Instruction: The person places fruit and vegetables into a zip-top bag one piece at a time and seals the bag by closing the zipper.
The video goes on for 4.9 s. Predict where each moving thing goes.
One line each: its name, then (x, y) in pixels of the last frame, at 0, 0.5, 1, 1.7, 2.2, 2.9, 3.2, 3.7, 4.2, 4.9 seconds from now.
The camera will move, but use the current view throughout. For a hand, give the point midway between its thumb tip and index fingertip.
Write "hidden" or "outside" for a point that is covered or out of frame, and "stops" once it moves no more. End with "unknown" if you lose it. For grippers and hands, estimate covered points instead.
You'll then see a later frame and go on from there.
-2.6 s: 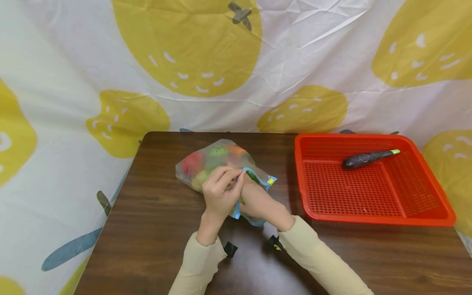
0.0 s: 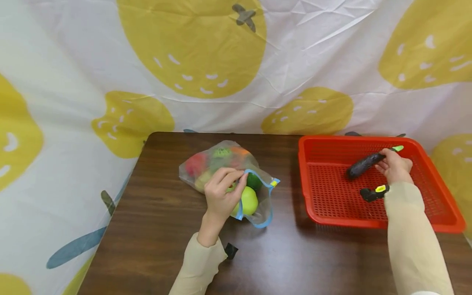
dark purple eggplant with green stem: (373, 161) (358, 151) (270, 198) (226, 165) (225, 162) (222, 158) (222, 158) hidden hidden hidden
left hand: (241, 172) (243, 172) (244, 172) (245, 177) (243, 177) (241, 174) (238, 174) (216, 197) (204, 213) (199, 209)
right hand: (369, 150) (356, 144) (277, 200) (240, 181) (247, 185) (271, 178) (266, 179) (265, 169) (264, 164) (269, 161)

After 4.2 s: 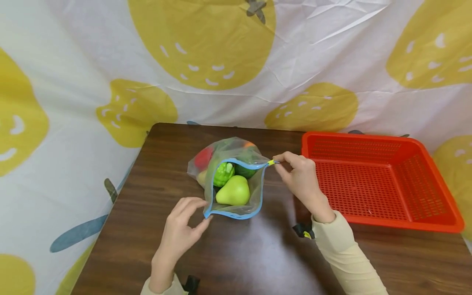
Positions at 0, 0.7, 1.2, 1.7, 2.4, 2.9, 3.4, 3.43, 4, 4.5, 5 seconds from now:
clear zip-top bag with blue zipper: (231, 174) (231, 173) (233, 171) (235, 173) (247, 186) (255, 193) (255, 180) (255, 180) (256, 176) stops
left hand: (207, 205) (202, 202) (191, 194) (184, 185) (184, 169) (191, 160) (197, 142) (197, 142) (204, 124) (297, 130) (304, 135)
right hand: (268, 160) (273, 156) (279, 150) (288, 150) (308, 157) (319, 162) (304, 148) (303, 147) (300, 142) stops

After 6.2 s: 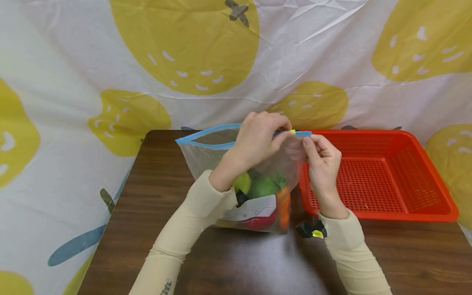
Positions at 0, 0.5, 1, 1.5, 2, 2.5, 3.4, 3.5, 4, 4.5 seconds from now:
left hand: (283, 135) (275, 135) (266, 136) (257, 138) (245, 138) (233, 140) (213, 141) (209, 142) (189, 143) (189, 148)

